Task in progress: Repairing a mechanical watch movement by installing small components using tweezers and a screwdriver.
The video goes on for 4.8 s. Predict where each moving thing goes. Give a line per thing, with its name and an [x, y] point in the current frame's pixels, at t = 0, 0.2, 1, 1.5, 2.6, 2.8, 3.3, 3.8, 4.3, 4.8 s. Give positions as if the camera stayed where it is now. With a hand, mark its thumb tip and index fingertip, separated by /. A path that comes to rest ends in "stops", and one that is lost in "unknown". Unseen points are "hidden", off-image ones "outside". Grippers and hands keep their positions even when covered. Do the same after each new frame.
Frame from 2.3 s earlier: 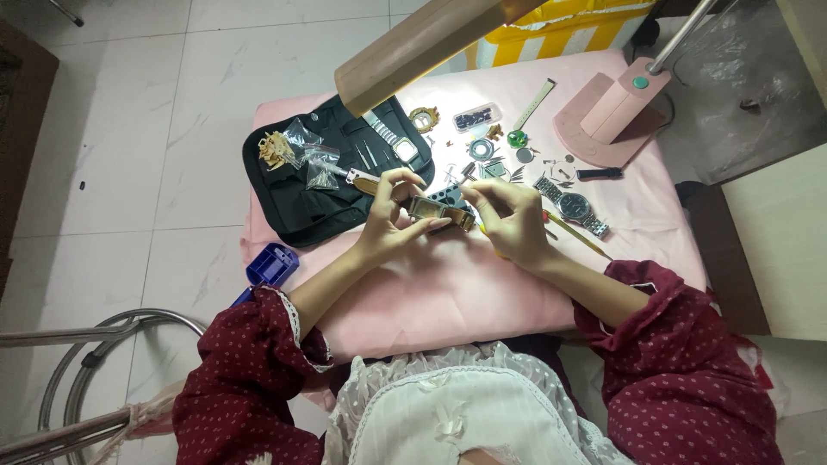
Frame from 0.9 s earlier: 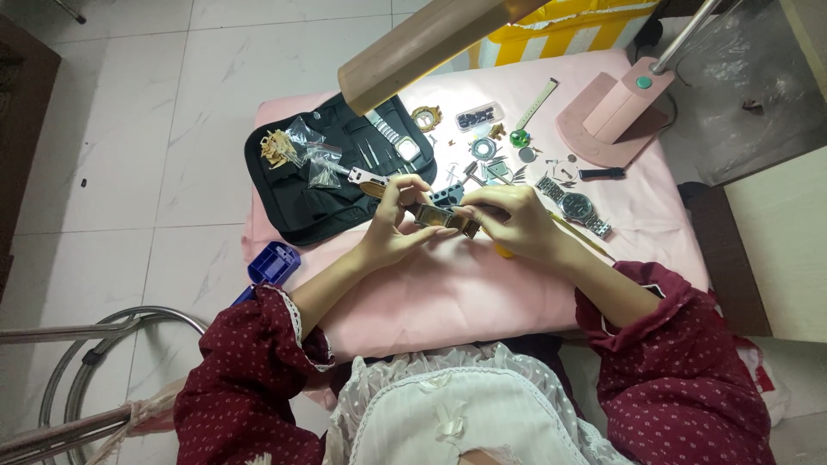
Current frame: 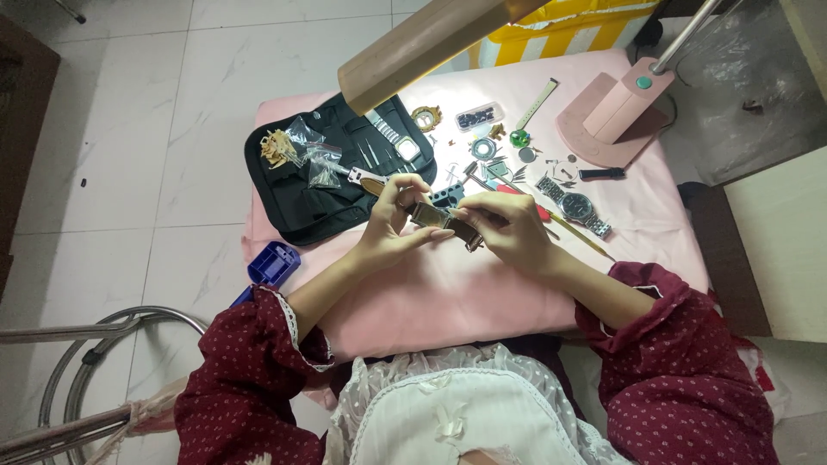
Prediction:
left hand: [449, 237]/[430, 190] [445, 231]/[426, 184] [439, 234]/[426, 190] [442, 234]/[430, 191] [440, 217]/[433, 186] [437, 206]/[448, 185] [444, 241]/[447, 207] [439, 224]/[438, 196] stops
right hand: [458, 209]/[453, 212] [459, 208]/[453, 213] [465, 209]/[459, 211] [464, 215]/[457, 215] [454, 212]/[447, 221] [456, 215]/[453, 227] [454, 225]/[452, 233] [466, 212]/[460, 201] [467, 219]/[470, 215] [466, 219]/[470, 214]

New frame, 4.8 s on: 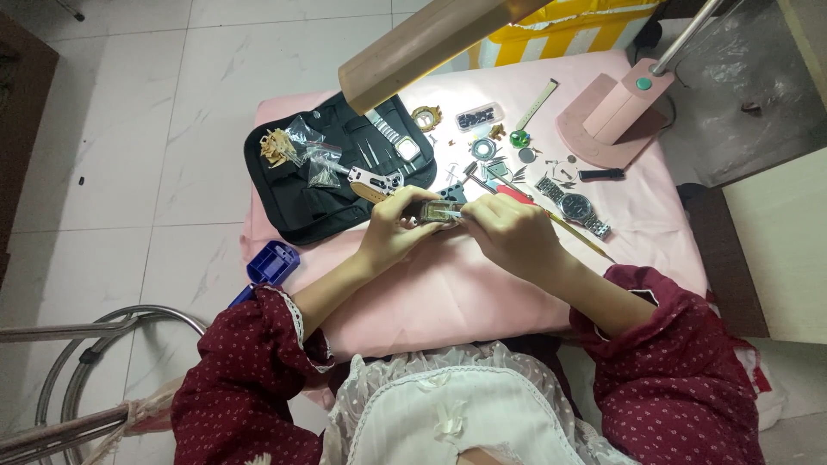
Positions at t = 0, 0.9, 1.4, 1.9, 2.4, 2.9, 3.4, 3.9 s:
small silver metal tool: [454, 216] [458, 217] [454, 213] [454, 214] [463, 219] [467, 221] [489, 199] hidden
right hand: [466, 219]/[470, 214] [469, 221]/[474, 223] [469, 224]/[468, 216] [464, 223]/[464, 216] [474, 224]/[477, 222] [478, 222]/[482, 218] [499, 201]/[515, 204] [490, 204]/[482, 209]

